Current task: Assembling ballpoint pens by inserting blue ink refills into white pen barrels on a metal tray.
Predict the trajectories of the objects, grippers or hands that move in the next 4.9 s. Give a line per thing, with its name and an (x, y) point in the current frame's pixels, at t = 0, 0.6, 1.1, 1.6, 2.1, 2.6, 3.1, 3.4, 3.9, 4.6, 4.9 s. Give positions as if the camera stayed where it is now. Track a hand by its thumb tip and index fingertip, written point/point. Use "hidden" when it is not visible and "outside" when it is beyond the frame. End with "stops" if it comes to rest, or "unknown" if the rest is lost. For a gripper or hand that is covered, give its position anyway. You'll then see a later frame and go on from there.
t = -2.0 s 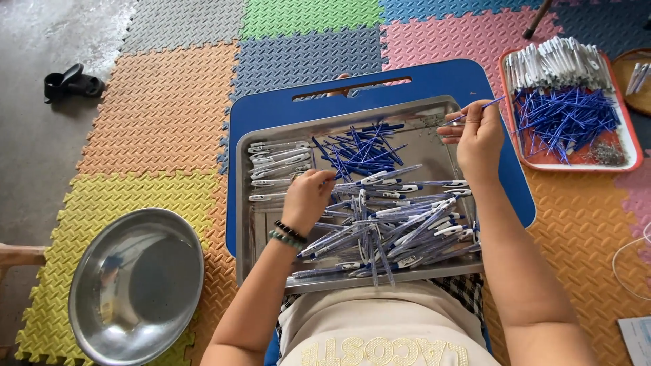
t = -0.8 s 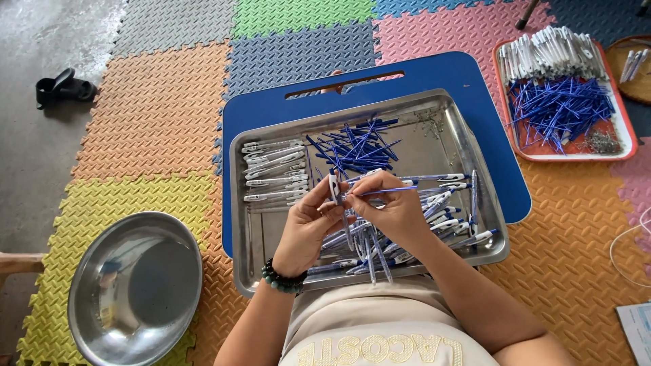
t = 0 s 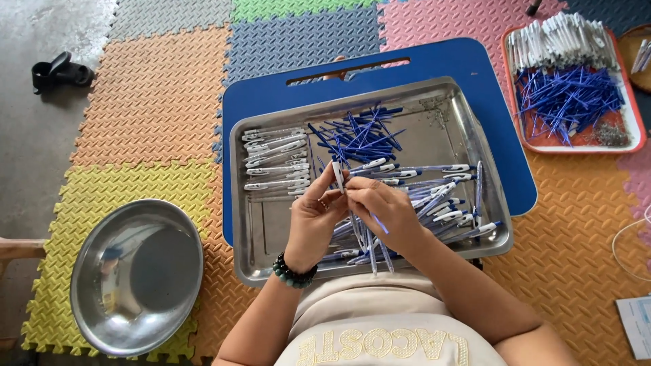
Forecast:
white and clear pen barrel: (345, 198) (346, 209) (350, 230) (345, 231) (337, 222) (331, 219) (313, 202) (290, 210) (273, 170) (271, 187) (271, 187)
blue ink refill: hidden hidden (368, 156) (370, 148) (359, 153) (355, 175) hidden hidden hidden (421, 150) (406, 157)
left hand: (348, 201)/(333, 166) (346, 206)/(339, 173) (351, 227)/(351, 194) (345, 225)/(344, 187) (335, 216)/(335, 182) (330, 199)/(337, 186) (316, 192)/(325, 194) (296, 185)/(300, 170) (282, 169)/(285, 159) (313, 211)/(312, 199) (321, 220)/(317, 212)
right hand: (347, 199)/(346, 197) (357, 147)/(365, 133) (382, 120)/(374, 129) (383, 112)/(377, 123) (364, 149)/(364, 138) (358, 159)/(350, 163) (343, 192)/(337, 197) (369, 172)/(366, 172) (452, 120)/(455, 123) (416, 142)/(411, 129) (403, 162)/(404, 165)

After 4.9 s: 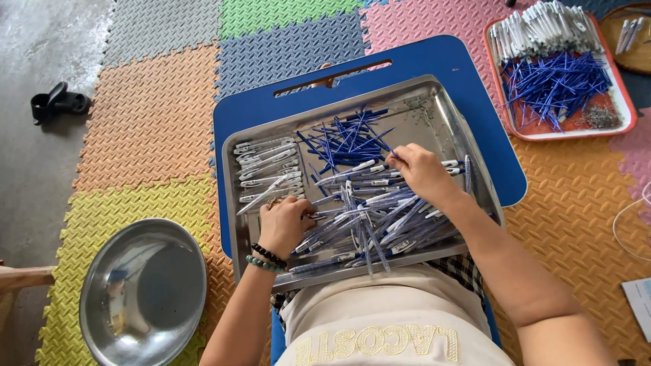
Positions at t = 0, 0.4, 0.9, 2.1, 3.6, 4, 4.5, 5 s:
white and clear pen barrel: (323, 215) (319, 206) (312, 204) (337, 220) (332, 226) (337, 240) (323, 226) (300, 223)
blue ink refill: (392, 155) (396, 164) hidden (376, 214) hidden hidden hidden hidden
blue ink refill: hidden hidden hidden hidden hidden (349, 163) (347, 188) (346, 188)
left hand: (315, 224)/(311, 217) (311, 211)/(309, 201) (288, 190)/(285, 163) (344, 225)/(331, 190) (339, 225)/(333, 196) (344, 237)/(342, 207) (323, 213)/(326, 198) (302, 209)/(311, 208)
right hand: (389, 160)/(391, 163) (396, 166)/(397, 171) (352, 269)/(359, 264) (342, 218)/(348, 214) (331, 177)/(335, 186) (359, 132)/(352, 137) (341, 185)/(326, 191) (344, 188)/(330, 188)

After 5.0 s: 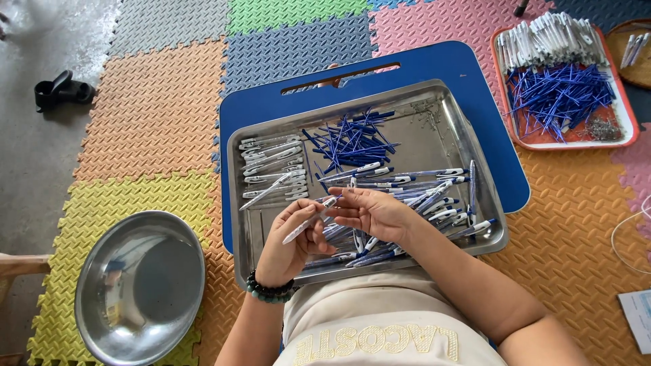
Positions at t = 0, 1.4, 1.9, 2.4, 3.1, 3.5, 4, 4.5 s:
white and clear pen barrel: (308, 221) (276, 171) (269, 177) stops
white and clear pen barrel: hidden hidden hidden (286, 198) (337, 222) stops
blue ink refill: (352, 189) (459, 95) (457, 98) (465, 107) (365, 185) (363, 199) (366, 212) (360, 180)
left hand: (308, 207)/(317, 207) (288, 187)/(286, 178) (327, 207)/(330, 199) (283, 216)/(287, 191) (340, 219)/(333, 192) stops
right hand: (350, 189)/(335, 188) (453, 96)/(451, 100) (450, 97)/(450, 103) (455, 118)/(460, 125) (348, 200)/(352, 191) (344, 210)/(350, 201) (342, 217)/(350, 212) (344, 206)/(352, 171)

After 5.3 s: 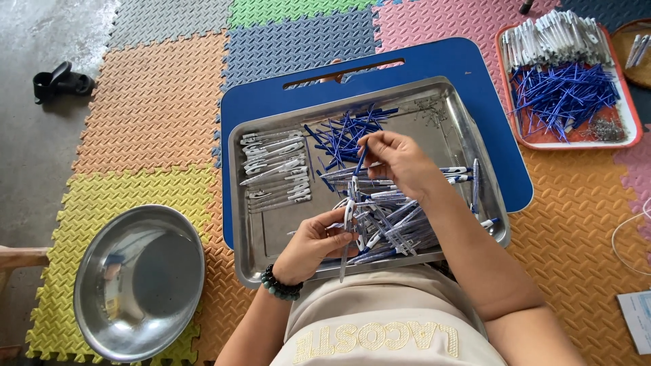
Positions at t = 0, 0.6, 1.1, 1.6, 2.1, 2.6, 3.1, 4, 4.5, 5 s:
white and clear pen barrel: (346, 238) (335, 228) (312, 231) (271, 169) hidden hidden hidden hidden hidden hidden
white and clear pen barrel: hidden hidden hidden hidden hidden (338, 225) (328, 197) (337, 217) stops
blue ink refill: (360, 166) (353, 186) (347, 190) (416, 136) (465, 94) (470, 97) (409, 133) (367, 182) (370, 195) (373, 205)
left hand: (350, 236)/(350, 208) (334, 215)/(335, 194) (314, 216)/(323, 213) (273, 183)/(269, 167) (325, 208)/(321, 203) (337, 234)/(336, 225) (321, 221)/(329, 186) (318, 195)/(326, 177) (327, 200)/(332, 180) (329, 199)/(332, 179)
right hand: (370, 138)/(361, 142) (348, 181)/(341, 195) (358, 180)/(341, 185) (393, 151)/(391, 144) (454, 97)/(443, 101) (461, 96)/(453, 103) (396, 141)/(390, 149) (351, 195)/(354, 188) (346, 208)/(352, 202) (342, 211)/(352, 207)

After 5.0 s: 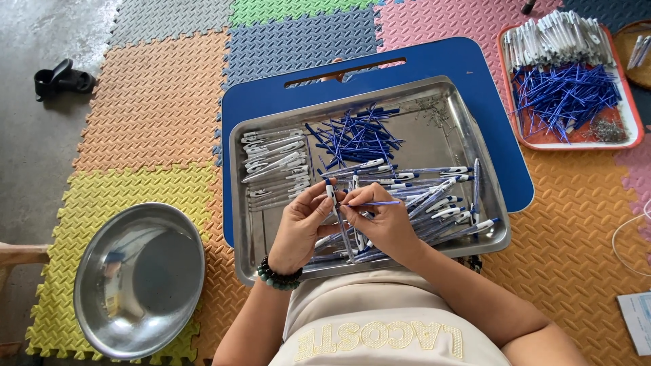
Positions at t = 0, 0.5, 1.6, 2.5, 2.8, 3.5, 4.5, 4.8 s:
white and clear pen barrel: (339, 220) (340, 220) (345, 245) (323, 206) (326, 211) (296, 229) (337, 179) (339, 180)
blue ink refill: (373, 204) (365, 179) hidden hidden hidden hidden hidden hidden
blue ink refill: hidden hidden (371, 163) (361, 188) (358, 197) (364, 198) hidden hidden
left hand: (329, 199)/(332, 178) (331, 198)/(335, 185) (345, 220)/(351, 201) (330, 190)/(342, 189) (330, 198)/(338, 195) (302, 210)/(309, 208) (280, 201)/(286, 197) (290, 202)/(295, 197)
right hand: (342, 211)/(352, 206) (349, 198)/(358, 164) (391, 130)/(384, 132) (364, 171)/(353, 180) (361, 178)/(347, 186) (364, 174)/(347, 185) (335, 181)/(337, 174) (342, 174)/(347, 170)

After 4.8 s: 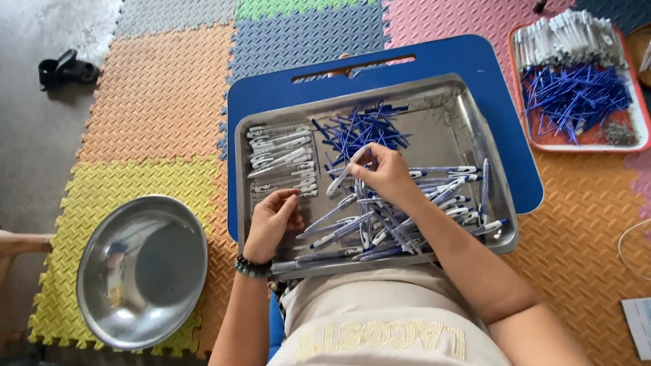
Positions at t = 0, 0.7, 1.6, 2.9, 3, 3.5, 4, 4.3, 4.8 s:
white and clear pen barrel: (346, 173) (344, 173) (504, 132) (508, 124) (518, 131) (501, 129) (466, 119) (447, 131) (387, 155)
blue ink refill: hidden (379, 151) (566, 122) (576, 117) (589, 121) (568, 112) (516, 117) (464, 123) (417, 127)
left hand: (294, 194)/(299, 190) (319, 200)/(324, 191) (307, 200)/(312, 186) (302, 198)/(308, 184) (302, 198)/(308, 184) (304, 199)/(309, 184) (301, 194)/(306, 180) (306, 195)/(310, 181) (341, 187)/(341, 164)
right hand: (349, 168)/(354, 163) (356, 164)/(355, 153) (542, 123)/(542, 124) (552, 117)/(552, 119) (559, 115)/(555, 119) (534, 118)/(538, 110) (474, 117)/(474, 116) (456, 126)/(462, 123) (401, 135)/(404, 135)

